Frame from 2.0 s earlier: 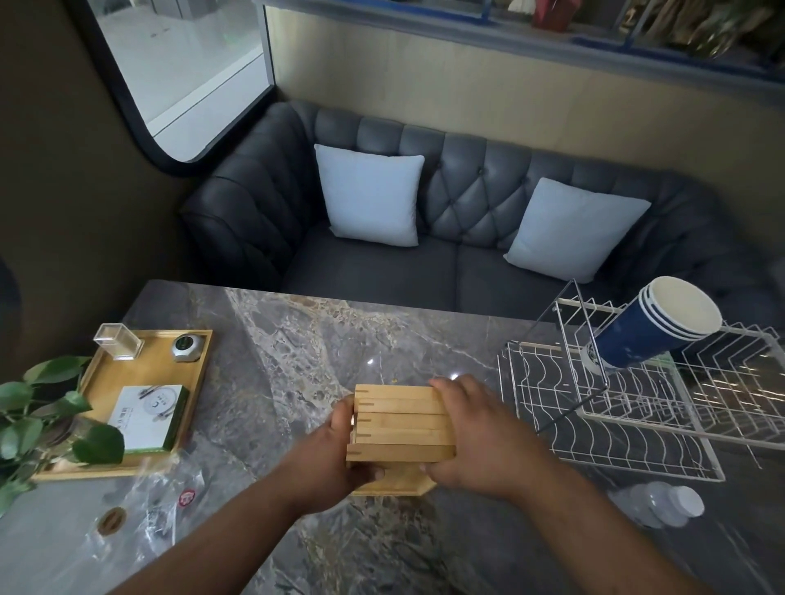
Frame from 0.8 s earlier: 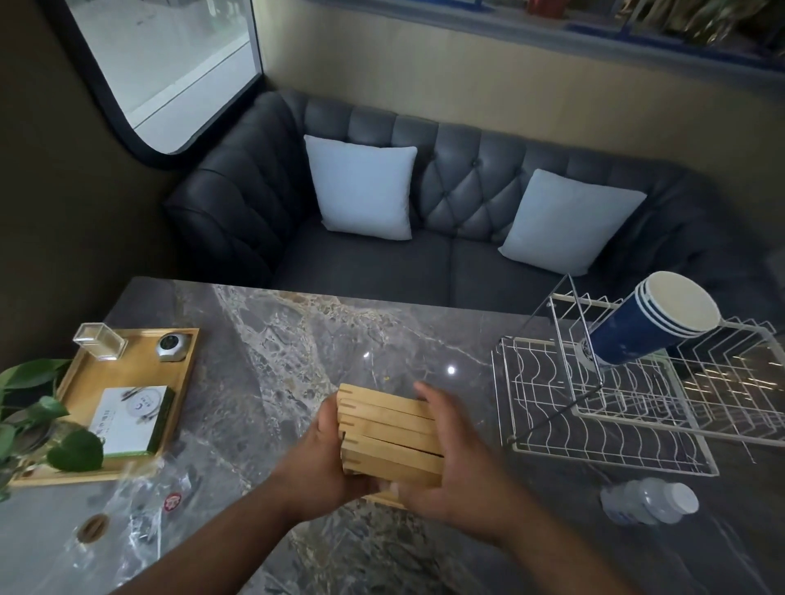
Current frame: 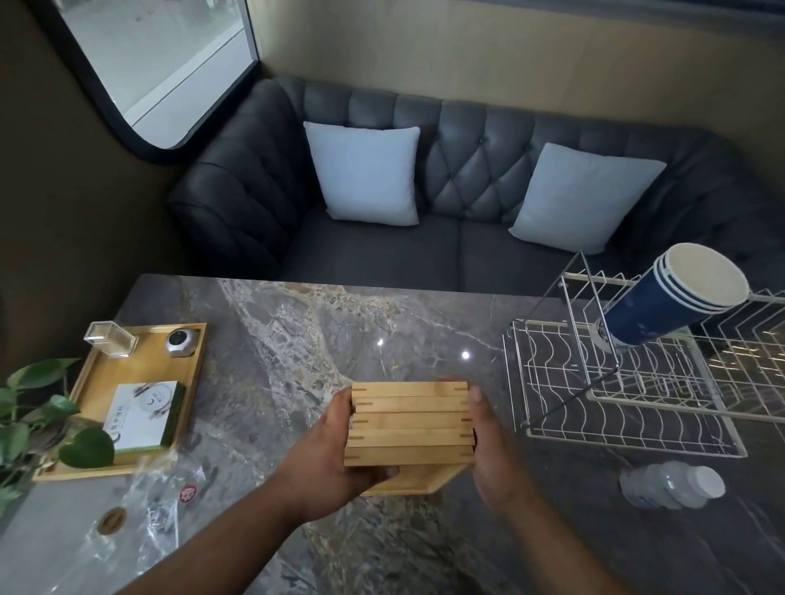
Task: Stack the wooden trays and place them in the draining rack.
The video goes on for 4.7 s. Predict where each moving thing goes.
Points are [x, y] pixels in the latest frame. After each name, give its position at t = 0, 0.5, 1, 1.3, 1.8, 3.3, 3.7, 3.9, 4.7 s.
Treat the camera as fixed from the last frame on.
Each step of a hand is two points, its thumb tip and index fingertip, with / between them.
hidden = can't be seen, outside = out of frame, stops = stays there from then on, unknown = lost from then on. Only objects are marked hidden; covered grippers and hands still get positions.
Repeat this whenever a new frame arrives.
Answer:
stack of wooden trays: [408, 433] [408, 435] [376, 433] [363, 422] [347, 458] [382, 467] [380, 464] [378, 462] [334, 445]
left hand: [399, 472]/[374, 393] [394, 473]/[376, 394] [370, 471]/[378, 366] [358, 449]/[347, 360] [293, 458]/[278, 390] [318, 505]/[308, 434] [316, 494]/[308, 432] [313, 492]/[306, 433] [296, 445]/[276, 407]
right hand: [462, 390]/[436, 390] [423, 486]/[441, 393] [388, 474]/[401, 384] [363, 455]/[374, 360] [417, 455]/[424, 395] [442, 508]/[459, 436] [448, 502]/[444, 425] [414, 496]/[407, 427] [343, 465]/[377, 406]

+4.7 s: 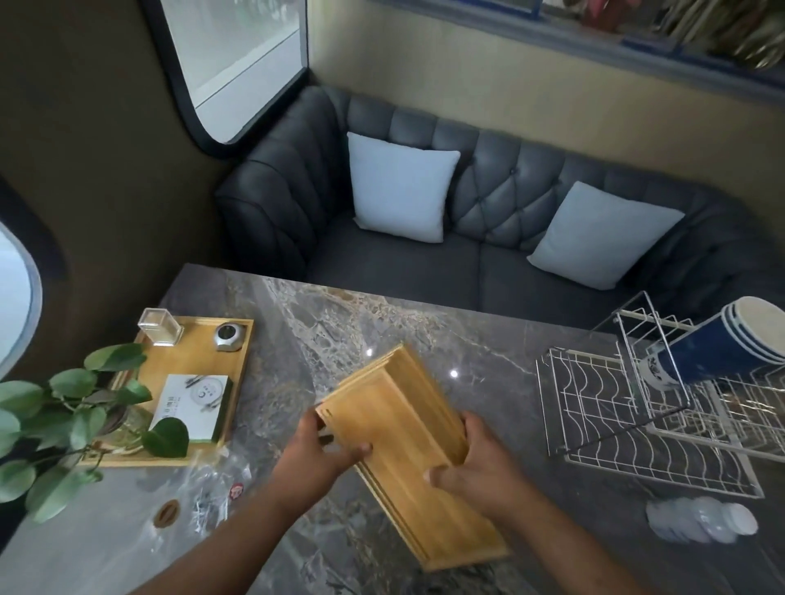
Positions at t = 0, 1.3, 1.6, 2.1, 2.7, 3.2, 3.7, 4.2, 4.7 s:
stack of wooden trays: [407, 454] [604, 582] [649, 574] [667, 517] [653, 444] [622, 425] [615, 425] [628, 425] [629, 428]
left hand: [374, 450]/[343, 411] outside/[597, 552] outside/[646, 571] [709, 553]/[689, 538] [695, 501]/[655, 495] [658, 472]/[624, 468] [653, 473]/[610, 460] [662, 503]/[600, 474] [608, 582]/[567, 528]
right hand: [424, 475]/[446, 420] outside/[621, 580] outside/[667, 579] [730, 562]/[694, 552] [708, 495]/[670, 482] [670, 464]/[645, 461] [662, 463]/[652, 464] [685, 488]/[668, 490] [720, 590]/[698, 571]

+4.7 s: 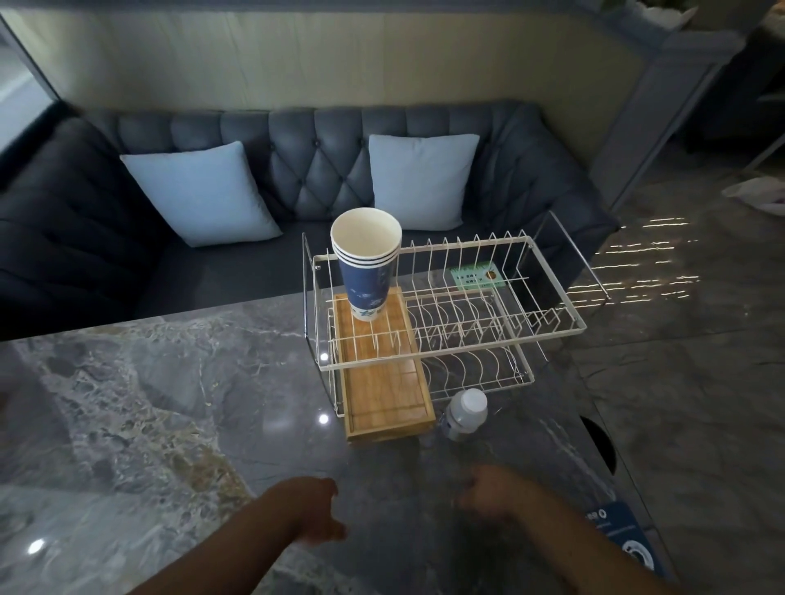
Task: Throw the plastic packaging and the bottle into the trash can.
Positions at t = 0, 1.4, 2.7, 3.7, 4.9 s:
plastic bottle with white cap: [464, 413] [377, 497] [204, 505] [433, 473] [475, 488]
clear plastic packaging: outside outside outside [306, 507] [360, 508]
left hand: [349, 527]/[335, 485] [177, 559]/[183, 513] outside [285, 507]/[318, 471] [336, 504]/[369, 471]
right hand: [452, 491]/[451, 478] [323, 529]/[344, 491] [56, 556]/[102, 498] [426, 510]/[429, 458] [466, 514]/[475, 465]

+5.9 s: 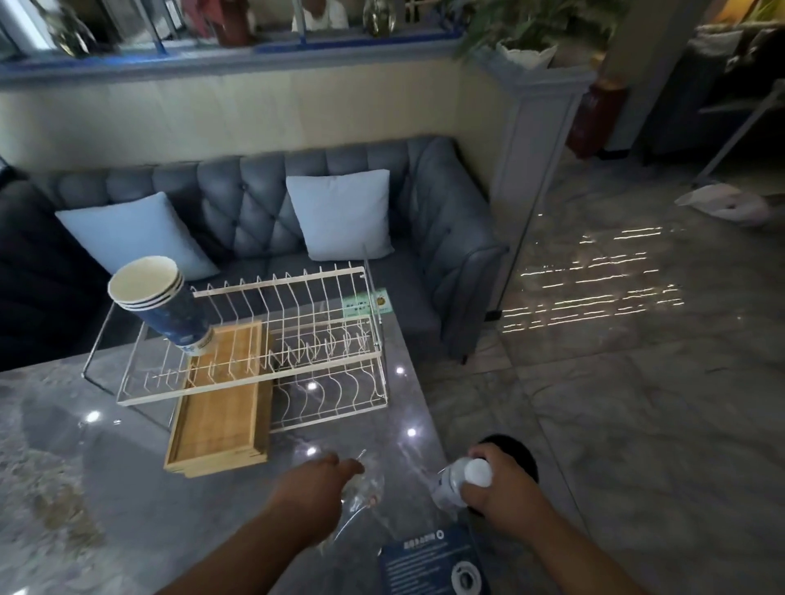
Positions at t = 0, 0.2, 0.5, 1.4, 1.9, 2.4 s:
plastic bottle with white cap: [461, 482] [465, 485] [482, 486] [567, 467] [554, 478] [534, 483]
clear plastic packaging: [359, 493] [371, 485] [392, 479] [504, 432] [515, 455] [507, 473]
left hand: [332, 487]/[363, 457] [347, 477]/[378, 448] [365, 473]/[395, 443] [488, 438]/[507, 419] [506, 457]/[512, 442] [502, 467]/[498, 453]
right hand: [460, 490]/[467, 456] [464, 492]/[474, 458] [480, 496]/[494, 459] [567, 474]/[580, 457] [551, 484]/[565, 475] [530, 484]/[544, 480]

